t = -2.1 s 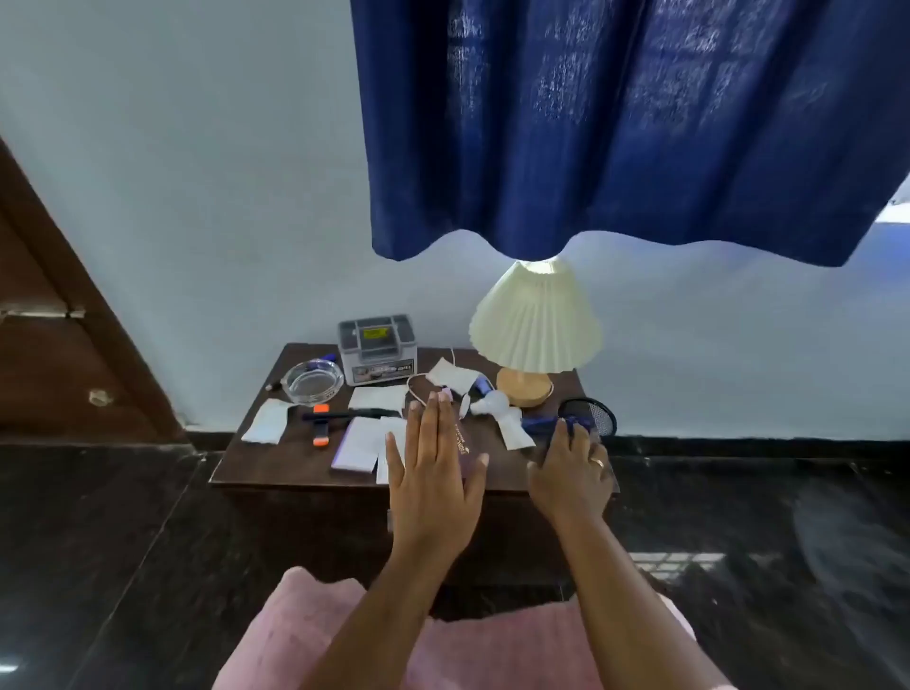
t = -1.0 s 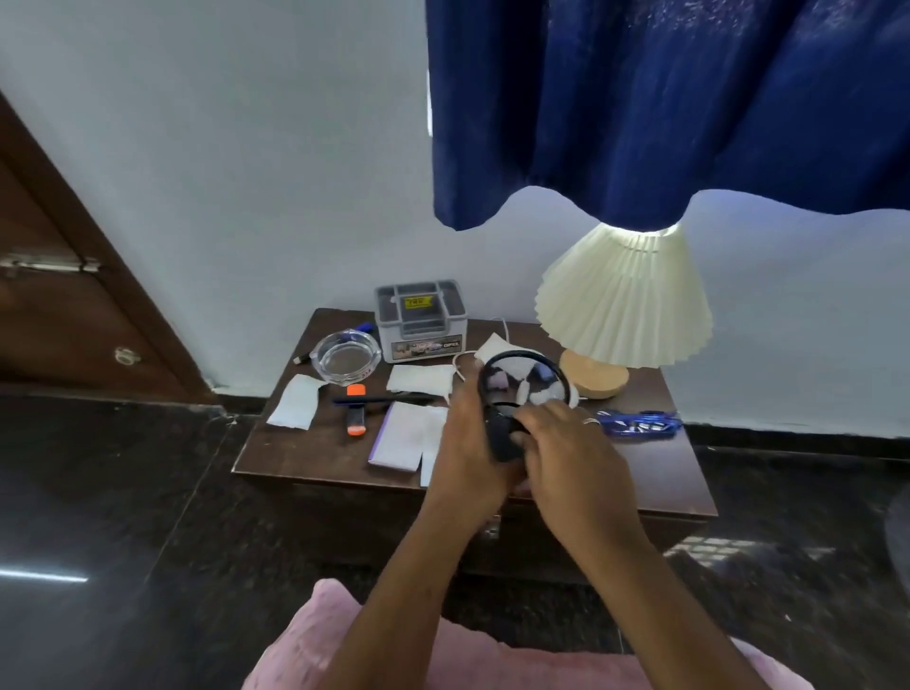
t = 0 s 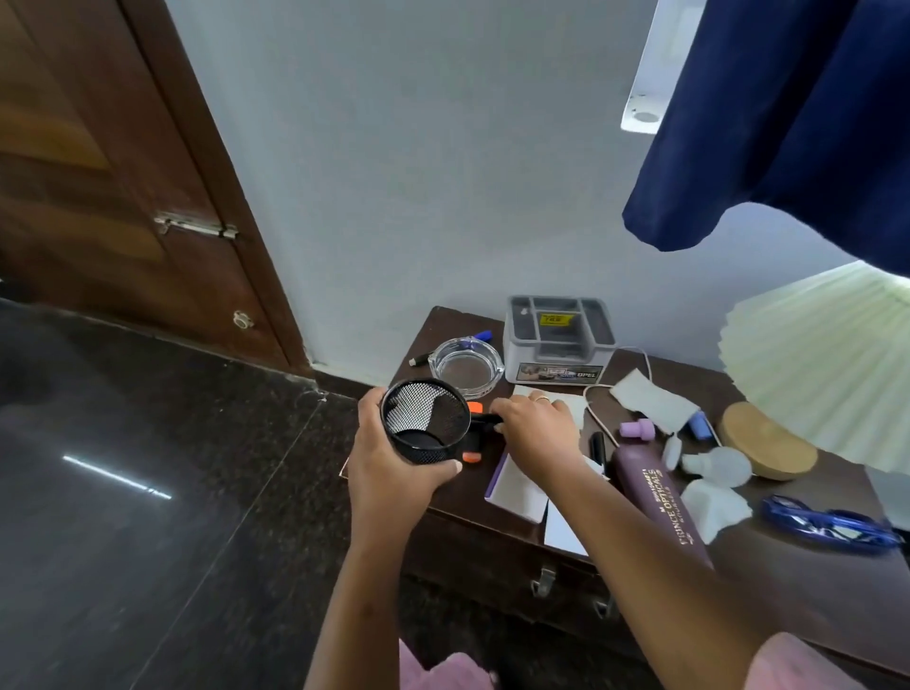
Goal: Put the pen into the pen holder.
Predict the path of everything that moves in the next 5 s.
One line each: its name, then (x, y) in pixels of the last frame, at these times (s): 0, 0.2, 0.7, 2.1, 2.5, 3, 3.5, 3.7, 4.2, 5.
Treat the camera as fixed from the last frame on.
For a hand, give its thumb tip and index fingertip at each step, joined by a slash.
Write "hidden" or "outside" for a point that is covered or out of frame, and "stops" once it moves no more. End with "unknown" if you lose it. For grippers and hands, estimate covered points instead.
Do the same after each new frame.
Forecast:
black mesh pen holder: (425, 421) (429, 425) (426, 424) (421, 421) (410, 418) (385, 413) (390, 409) (395, 410) (417, 426) (443, 423)
dark blue pen: (483, 418) (534, 322) (461, 384) hidden (451, 414) (423, 402) (429, 399) (434, 401) (455, 409) (490, 420)
orange and black highlighter: (473, 431) (473, 431) (473, 431) (445, 396) (427, 420) (406, 409) (412, 405) (417, 406) (436, 414) (467, 426)
marker with bright blue cap: (479, 339) (479, 339) (479, 339) (479, 339) (479, 339) (479, 338) (411, 297) (462, 266) (494, 377) (480, 394)
left hand: (460, 467)/(396, 391) (464, 477)/(402, 395) (464, 464)/(404, 394) (462, 467)/(401, 389) (448, 459)/(381, 390) (426, 451)/(350, 385) (434, 446)/(359, 383) (436, 450)/(364, 386) (459, 471)/(418, 386) (479, 475)/(421, 390)
right hand: (503, 416)/(498, 411) (531, 340)/(531, 318) (449, 395)/(448, 361) (434, 395)/(422, 382) (458, 316)/(441, 335) (421, 358)/(417, 363) (385, 304)/(366, 299) (371, 325)/(352, 330) (444, 410)/(447, 430) (524, 414)/(518, 409)

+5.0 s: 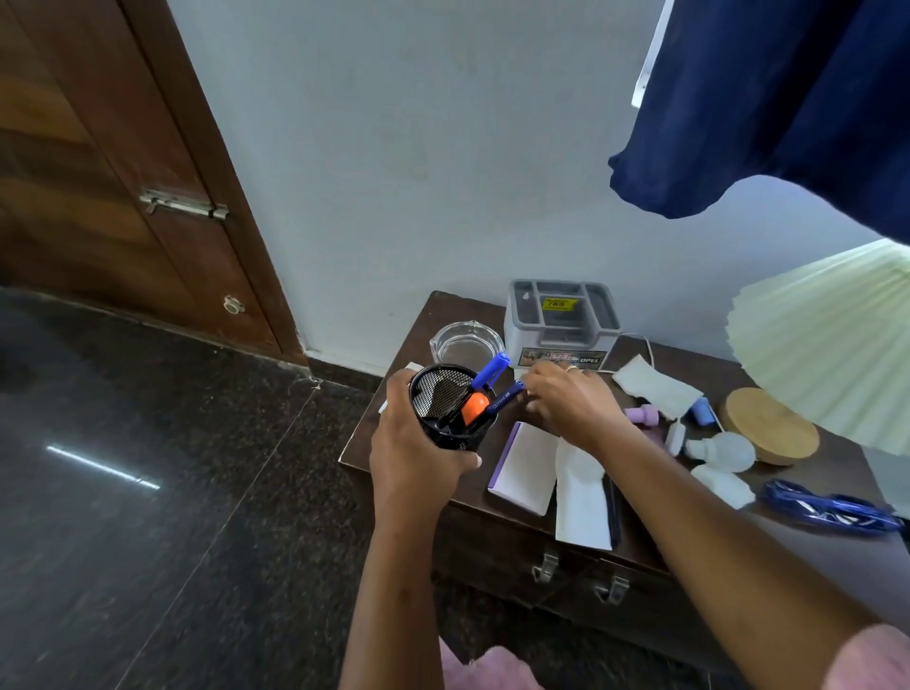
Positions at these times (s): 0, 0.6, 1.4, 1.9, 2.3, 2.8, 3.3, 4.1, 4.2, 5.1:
black mesh pen holder: (449, 407) (454, 408) (461, 411) (457, 413) (462, 411) (477, 413) (487, 414) (480, 416) (481, 416) (479, 399)
dark blue pen: (498, 404) (500, 405) (506, 420) (503, 419) (493, 427) (510, 432) (517, 435) hidden hidden hidden
orange and black highlighter: (473, 410) (478, 409) (486, 418) (484, 418) (483, 419) (496, 422) (502, 425) (496, 423) (495, 422) (496, 402)
marker with bright blue cap: (485, 378) (488, 377) (493, 401) (495, 401) (502, 403) (523, 409) (531, 413) (538, 409) (539, 409) (522, 390)
slim grey pen: hidden (596, 274) (477, 388) (487, 366) (487, 396) (512, 397) (520, 401) (539, 394) (537, 393) (515, 380)
dark blue pen: (611, 509) (611, 509) (611, 509) (611, 509) (611, 509) (615, 437) (683, 348) (541, 430) (533, 428) (468, 414)
left hand: (486, 460)/(425, 373) (489, 462)/(431, 377) (487, 453)/(441, 377) (491, 456)/(440, 384) (491, 457)/(442, 382) (500, 469)/(461, 382) (508, 470)/(468, 380) (505, 465)/(468, 382) (502, 469)/(464, 381) (501, 429)/(461, 362)
right hand: (528, 399)/(521, 394) (597, 275)/(583, 277) (488, 372)/(444, 359) (474, 385)/(467, 376) (587, 363)/(570, 380) (624, 469)/(606, 458) (643, 382)/(644, 380) (486, 421)/(483, 415) (506, 398)/(491, 398) (480, 440)/(499, 398)

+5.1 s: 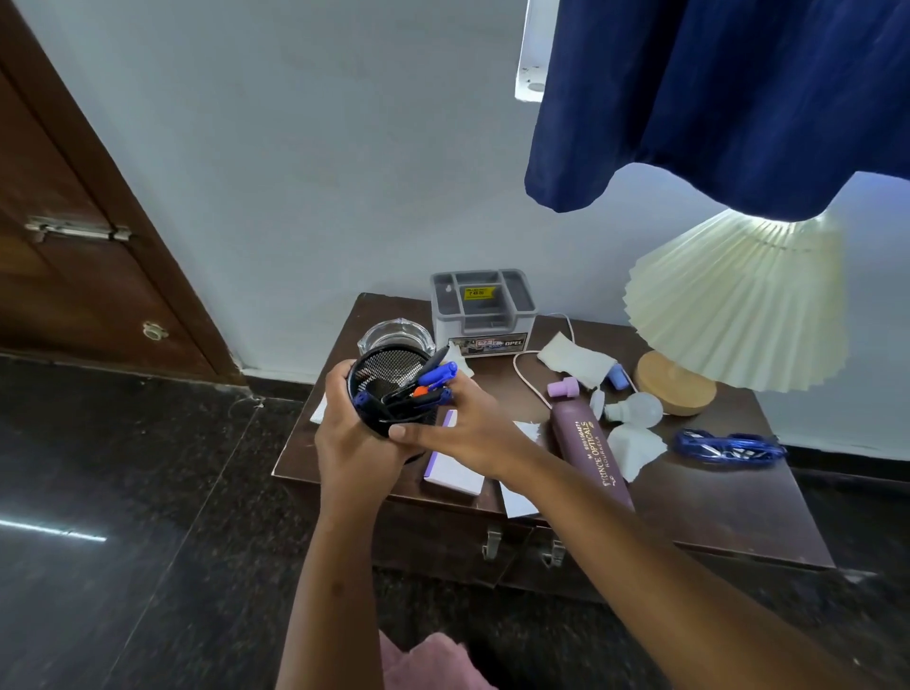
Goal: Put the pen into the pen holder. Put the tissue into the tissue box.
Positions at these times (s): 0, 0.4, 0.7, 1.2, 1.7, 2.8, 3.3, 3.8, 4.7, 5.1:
black mesh pen holder: (392, 391) (422, 385) (456, 387) (441, 392) (419, 391) (371, 268) (374, 277) stops
orange and black highlighter: (418, 393) (439, 392) (463, 397) (448, 403) (429, 399) hidden hidden (384, 288) stops
marker with bright blue cap: (434, 377) (465, 375) (498, 381) (482, 386) (458, 383) (399, 252) (386, 262) stops
slim grey pen: (425, 368) (458, 364) (495, 369) (478, 373) (449, 374) hidden hidden hidden hidden hidden
dark blue pen: (373, 405) (403, 395) (439, 398) (446, 403) (425, 399) (365, 252) (353, 256) stops
white tissue: (458, 361) (458, 361) (458, 361) (458, 361) (458, 361) (458, 361) (458, 361) (458, 361) (450, 365) (485, 379)
left hand: (420, 417)/(374, 358) (468, 434)/(409, 357) (497, 439)/(448, 366) (481, 443)/(429, 359) (462, 436)/(402, 360) (387, 393)/(331, 339) (379, 400)/(339, 353) (381, 405)/(339, 362) (457, 390)/(423, 338) (476, 378)/(473, 347)
right hand: (399, 430)/(413, 388) (589, 391)/(562, 375) (628, 414)/(577, 395) (600, 394)/(588, 378) (557, 379)/(526, 350) (356, 277)/(389, 238) (361, 278)/(392, 234) (387, 325)/(366, 298) (449, 350)/(449, 322) (468, 377)/(475, 325)

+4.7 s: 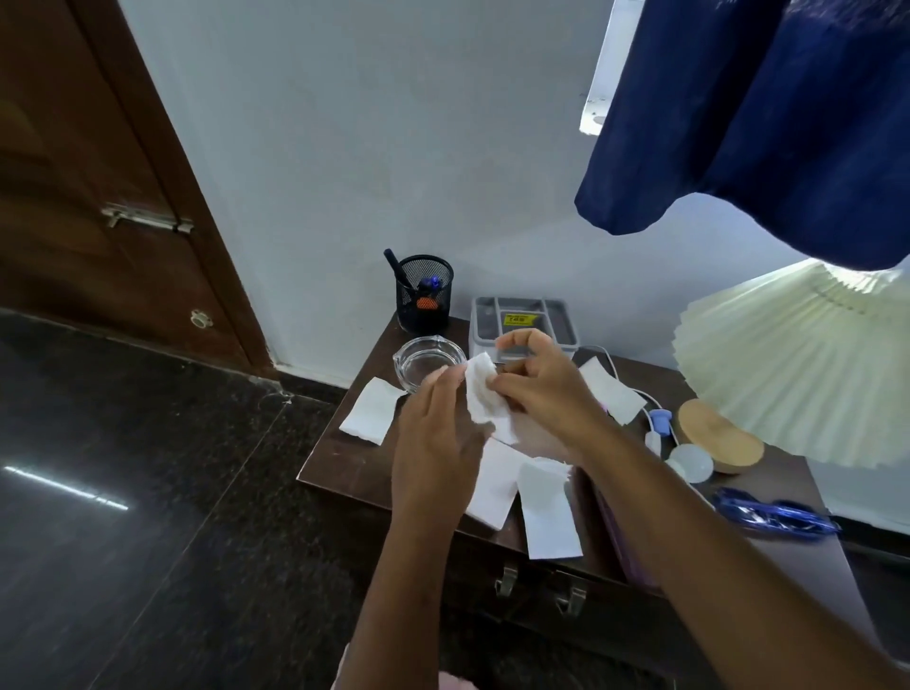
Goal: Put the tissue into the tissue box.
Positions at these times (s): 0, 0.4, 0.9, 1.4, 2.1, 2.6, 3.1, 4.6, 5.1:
white tissue: (488, 394) (520, 412) (539, 433) (476, 442) (487, 468) (484, 407) (484, 431) (553, 464) (530, 441)
white tissue: (549, 508) (549, 508) (549, 508) (549, 508) (556, 458) (524, 458) (498, 448) (570, 485) (549, 469)
white tissue: (694, 517) (694, 517) (694, 517) (694, 517) (694, 517) (694, 517) (694, 517) (633, 452) (576, 473)
left hand: (492, 420)/(463, 363) (514, 411)/(514, 379) (567, 452)/(551, 401) (480, 427)/(457, 403) (491, 442)/(488, 414) (503, 428)/(485, 393) (484, 414)/(454, 382) (555, 444)/(546, 430) (527, 421)/(538, 427)
right hand: (489, 379)/(491, 350) (509, 412)/(520, 359) (539, 424)/(534, 382) (575, 460)/(564, 434) (537, 423)/(526, 421) (522, 395)/(535, 362) (507, 425)/(516, 382) (634, 422)/(604, 414) (558, 447)/(562, 431)

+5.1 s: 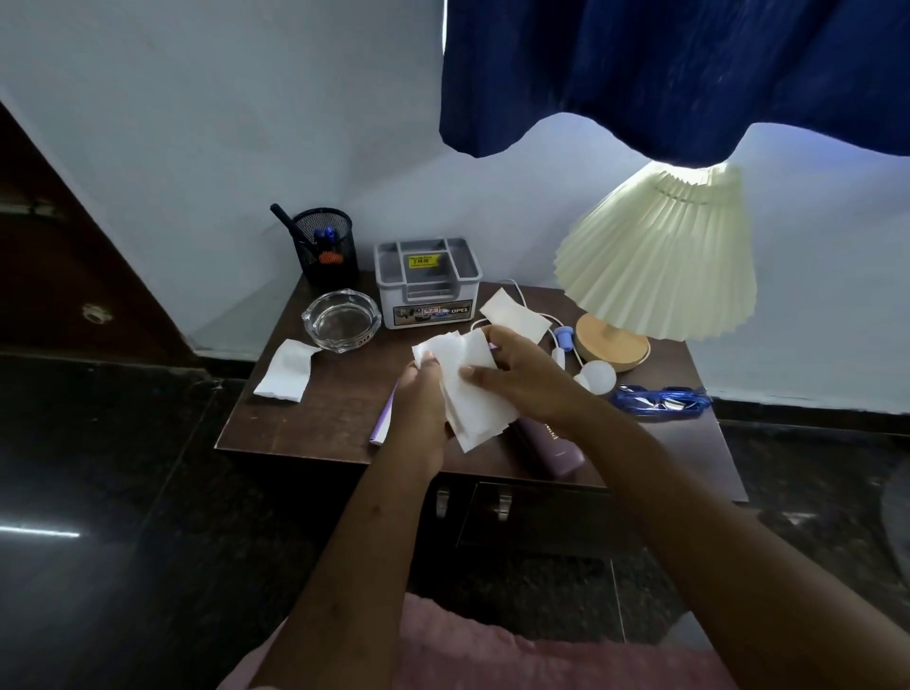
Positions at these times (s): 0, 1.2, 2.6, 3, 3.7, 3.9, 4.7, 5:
white tissue: (444, 373) (408, 377) (205, 375) (266, 362) (400, 355) (414, 351) (413, 376) (422, 369)
white tissue: (455, 391) (406, 376) (200, 375) (259, 362) (393, 355) (407, 351) (408, 376) (419, 369)
white tissue: (475, 388) (382, 368) (147, 372) (184, 363) (313, 357) (324, 353) (353, 376) (376, 370)
white tissue: (515, 316) (499, 310) (165, 373) (222, 363) (371, 355) (384, 351) (391, 376) (405, 369)
white tissue: (286, 370) (286, 370) (288, 356) (305, 336) (396, 355) (410, 351) (410, 376) (420, 369)
left hand: (429, 350)/(445, 356) (389, 360)/(386, 361) (199, 374)/(177, 369) (249, 353)/(242, 341) (330, 303)/(379, 318) (354, 296)/(392, 316) (348, 310)/(383, 324) (380, 312)/(384, 319)
right hand: (458, 369)/(461, 354) (520, 298)/(499, 294) (299, 373)/(291, 365) (314, 327)/(291, 326) (404, 308)/(413, 286) (402, 327)/(388, 321) (414, 322)/(399, 329) (428, 316)/(414, 325)

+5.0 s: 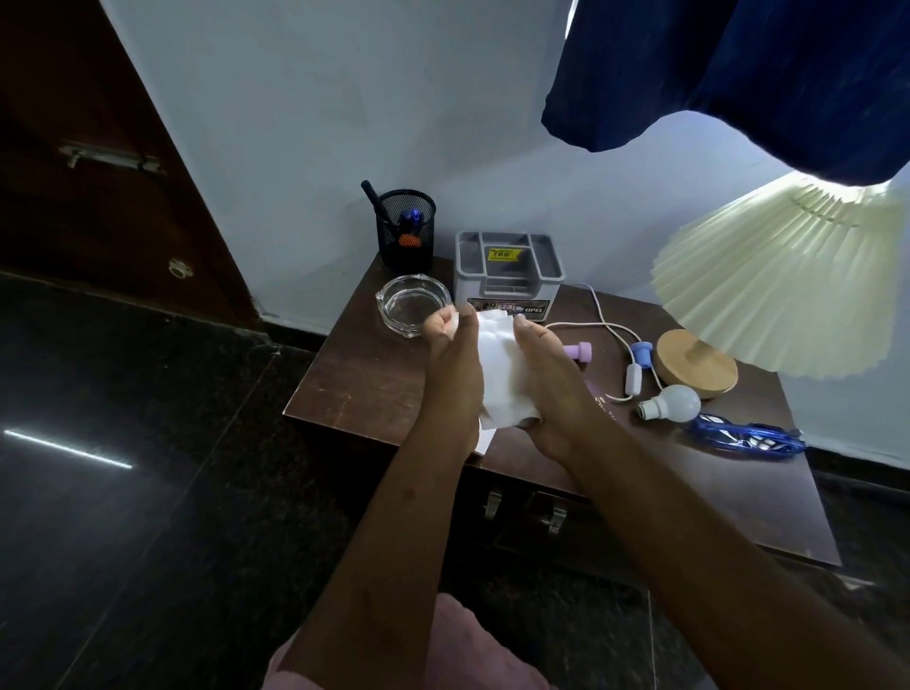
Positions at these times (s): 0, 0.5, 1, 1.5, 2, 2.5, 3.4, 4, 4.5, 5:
white tissue: (500, 367) (512, 355) (480, 348) (521, 218) (509, 223) (511, 236) (520, 226) (511, 232) (508, 245) (507, 243)
white tissue: (500, 367) (512, 355) (480, 348) (521, 218) (509, 223) (511, 236) (520, 226) (511, 232) (508, 245) (507, 243)
white tissue: (500, 367) (512, 355) (480, 348) (521, 218) (509, 223) (511, 236) (520, 226) (511, 232) (508, 245) (507, 243)
white tissue: (500, 367) (512, 355) (480, 348) (521, 218) (509, 223) (511, 236) (520, 226) (511, 232) (508, 245) (507, 243)
white tissue: (500, 367) (513, 355) (480, 348) (524, 216) (511, 222) (513, 235) (522, 226) (513, 231) (510, 245) (509, 243)
left hand: (468, 302)/(466, 310) (492, 328)/(493, 331) (458, 327)/(448, 319) (516, 208)/(508, 197) (502, 216)/(493, 200) (505, 257)/(498, 217) (498, 255)/(501, 199) (505, 256)/(491, 218) (502, 260)/(504, 215) (499, 243)/(494, 213)
right hand: (515, 313)/(497, 321) (503, 338)/(499, 320) (486, 387)/(479, 326) (529, 243)/(528, 231) (511, 258)/(511, 238) (503, 270)/(530, 235) (519, 249)/(532, 240) (519, 266)/(525, 258) (515, 260)/(523, 251) (530, 230)/(523, 219)

